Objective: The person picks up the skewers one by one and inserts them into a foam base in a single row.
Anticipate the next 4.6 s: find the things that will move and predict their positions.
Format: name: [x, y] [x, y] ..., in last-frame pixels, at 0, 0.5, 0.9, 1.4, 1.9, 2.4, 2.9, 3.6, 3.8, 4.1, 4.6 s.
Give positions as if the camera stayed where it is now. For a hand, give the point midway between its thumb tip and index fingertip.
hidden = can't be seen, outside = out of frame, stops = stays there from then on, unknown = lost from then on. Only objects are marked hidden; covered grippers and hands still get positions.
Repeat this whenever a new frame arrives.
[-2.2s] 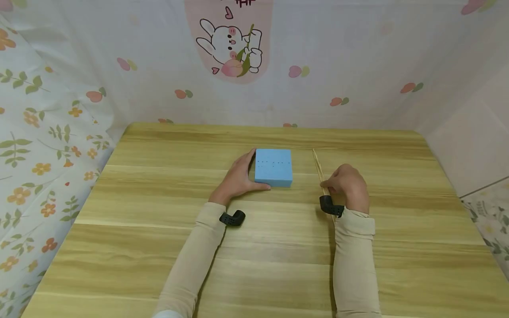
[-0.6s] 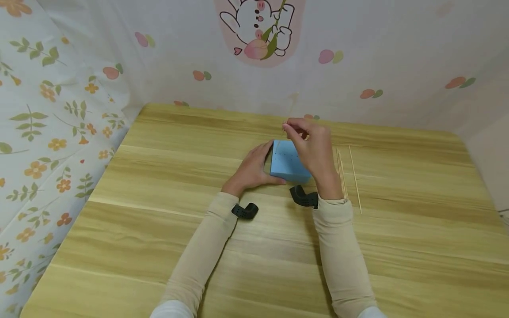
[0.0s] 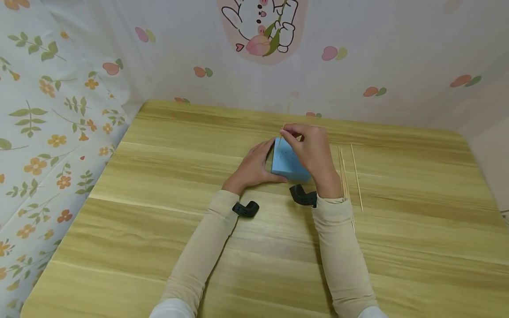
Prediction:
thin bamboo skewer: [357, 178] [357, 178] [357, 178] [362, 181] [370, 169] [341, 126] [293, 125] stops
right hand: [283, 131] [284, 133] [335, 150] [366, 181] [374, 176] [342, 125] [294, 129] [288, 132] [287, 135] [287, 139] [286, 139]

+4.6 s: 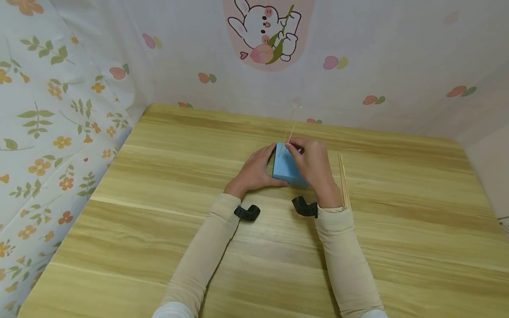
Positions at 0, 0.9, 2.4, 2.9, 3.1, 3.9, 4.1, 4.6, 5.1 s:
thin bamboo skewer: hidden hidden [350, 192] [360, 160] [339, 133] [297, 135] [294, 137] [294, 137] [296, 132]
right hand: [288, 145] [363, 193] [357, 193] [358, 160] [335, 136] [296, 136] [295, 138] [295, 141] [351, 181]

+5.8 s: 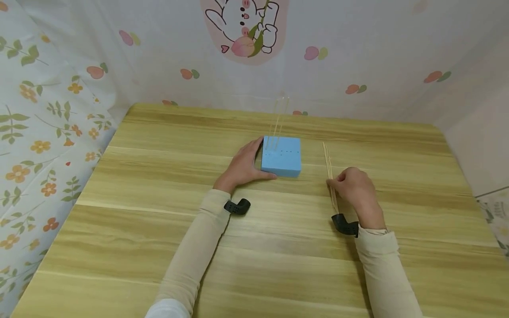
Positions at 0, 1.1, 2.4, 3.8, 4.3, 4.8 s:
thin bamboo skewer: [331, 182] [326, 151] [289, 127] [287, 131] [290, 126] [290, 126]
right hand: [336, 187] [328, 156] [288, 132] [286, 139] [331, 160] [338, 188]

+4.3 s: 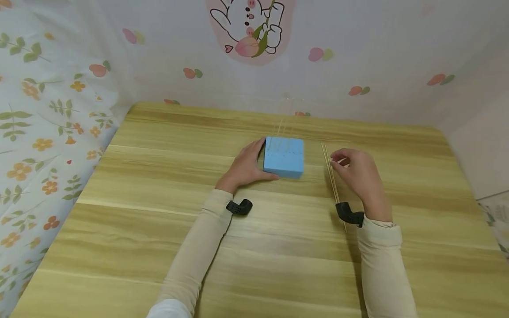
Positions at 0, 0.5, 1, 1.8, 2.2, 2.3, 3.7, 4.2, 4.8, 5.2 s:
thin bamboo skewer: hidden [335, 183] [337, 184] [345, 169] [322, 121] [316, 113] [298, 130] stops
right hand: [334, 161] [341, 189] [341, 188] [349, 174] [326, 132] [320, 122] [296, 142] [298, 142] [351, 186] [346, 192]

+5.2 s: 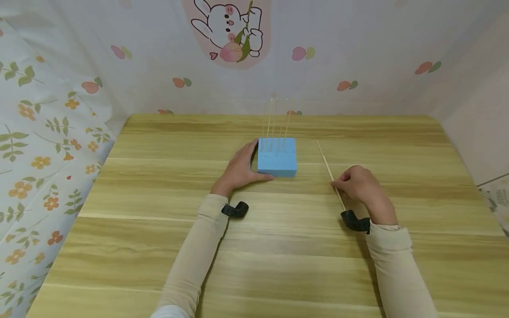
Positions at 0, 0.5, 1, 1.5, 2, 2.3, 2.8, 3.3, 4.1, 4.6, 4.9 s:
thin bamboo skewer: [334, 185] [340, 184] [327, 141] [297, 123] [294, 126] stops
thin bamboo skewer: [331, 178] [331, 178] [331, 178] [331, 178] [331, 178] [331, 178] [331, 178] [331, 178] [331, 176] [331, 170] [327, 145]
right hand: [339, 188] [343, 185] [325, 139] [297, 126] [295, 128] [292, 130] [290, 131] [307, 142] [337, 170] [339, 171] [333, 145]

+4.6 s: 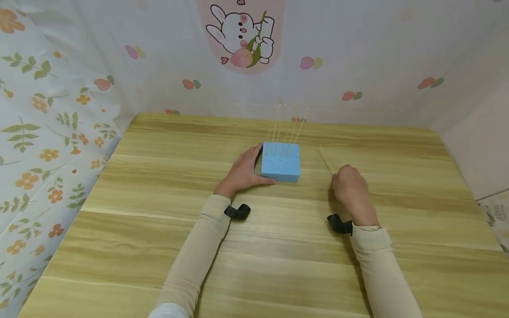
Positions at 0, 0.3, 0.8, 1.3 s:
thin bamboo skewer: [334, 177] [331, 151] [311, 128] [307, 131]
right hand: [342, 178] [337, 153] [310, 129] [307, 133]

